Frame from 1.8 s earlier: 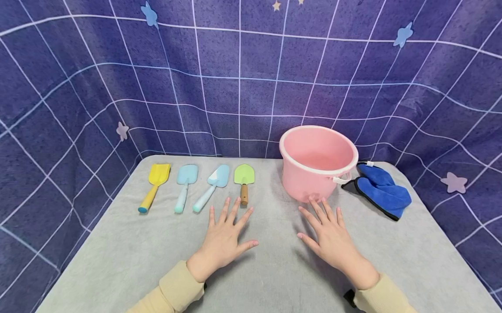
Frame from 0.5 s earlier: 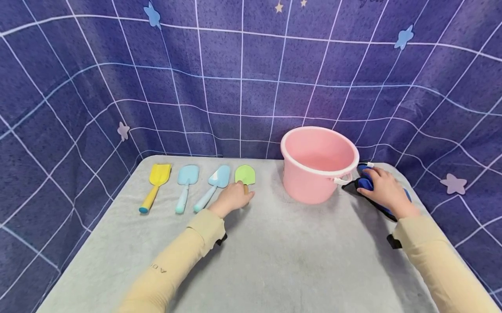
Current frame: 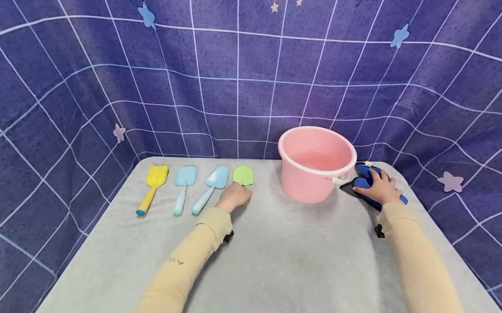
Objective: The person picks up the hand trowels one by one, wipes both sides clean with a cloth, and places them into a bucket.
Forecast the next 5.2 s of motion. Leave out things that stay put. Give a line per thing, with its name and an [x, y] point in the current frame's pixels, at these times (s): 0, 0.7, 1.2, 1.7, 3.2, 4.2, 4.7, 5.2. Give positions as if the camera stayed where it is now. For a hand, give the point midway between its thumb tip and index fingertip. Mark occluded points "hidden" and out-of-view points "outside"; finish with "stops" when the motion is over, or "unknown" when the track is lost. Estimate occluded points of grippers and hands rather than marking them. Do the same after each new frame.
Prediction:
green trowel with wooden handle: [243, 180] [244, 180] [241, 181] [239, 183] [245, 188] [270, 211] [272, 217] [274, 222]
blue and gray cloth: [373, 186] [370, 184] [369, 181] [385, 174] [369, 148] [319, 179] [307, 195] [299, 204]
left hand: [241, 195] [239, 194] [234, 191] [230, 191] [222, 199] [242, 219] [247, 223] [248, 224]
right hand: [357, 177] [357, 179] [363, 173] [379, 157] [361, 131] [312, 181] [292, 202] [285, 215]

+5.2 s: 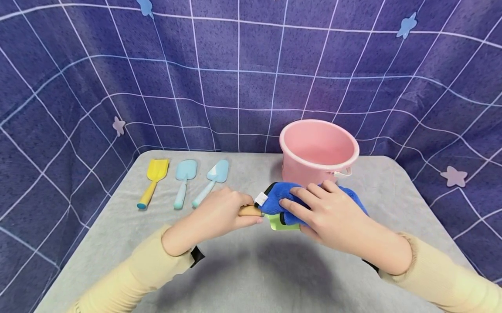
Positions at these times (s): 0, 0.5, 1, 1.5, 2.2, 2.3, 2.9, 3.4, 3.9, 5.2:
green trowel with wooden handle: [275, 218] [275, 225] [271, 220] [263, 210] [251, 207] [249, 208] [252, 204] [264, 199] [273, 196] [274, 203]
blue and gray cloth: [301, 202] [302, 209] [308, 207] [315, 206] [321, 203] [324, 202] [325, 193] [315, 181] [295, 180] [296, 198]
left hand: [248, 220] [249, 220] [247, 219] [239, 217] [228, 216] [226, 216] [228, 214] [243, 209] [251, 206] [255, 206]
right hand: [286, 211] [283, 220] [289, 218] [298, 217] [307, 210] [308, 207] [317, 176] [307, 164] [285, 169] [280, 185]

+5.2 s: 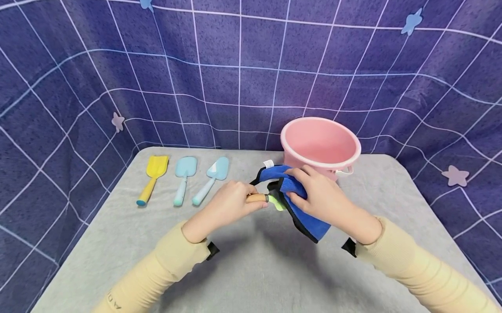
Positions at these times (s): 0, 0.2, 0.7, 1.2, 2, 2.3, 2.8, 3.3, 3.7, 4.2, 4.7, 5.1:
green trowel with wooden handle: [275, 202] [274, 200] [270, 200] [261, 201] [245, 200] [249, 199] [260, 198] [264, 203] [263, 204] [264, 206] [263, 205] [261, 200]
blue and gray cloth: [297, 197] [301, 197] [309, 197] [316, 199] [324, 193] [322, 192] [303, 191] [287, 200] [285, 204] [285, 205] [289, 206] [294, 204]
left hand: [256, 205] [253, 207] [250, 208] [240, 210] [224, 208] [229, 207] [237, 206] [243, 207] [245, 207] [245, 207] [242, 208] [238, 209]
right hand: [282, 183] [286, 182] [297, 180] [307, 179] [318, 173] [314, 169] [291, 166] [272, 177] [270, 185] [273, 187] [278, 188] [284, 187]

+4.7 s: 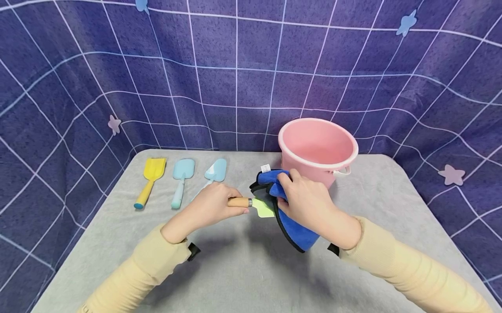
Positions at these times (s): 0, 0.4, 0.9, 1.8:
green trowel with wooden handle: [261, 206] [259, 202] [255, 203] [245, 203]
blue and gray cloth: [287, 207] [292, 205] [299, 205] [318, 206]
left hand: [240, 210] [236, 211] [232, 212] [222, 214]
right hand: [276, 190] [282, 188] [289, 186] [311, 186]

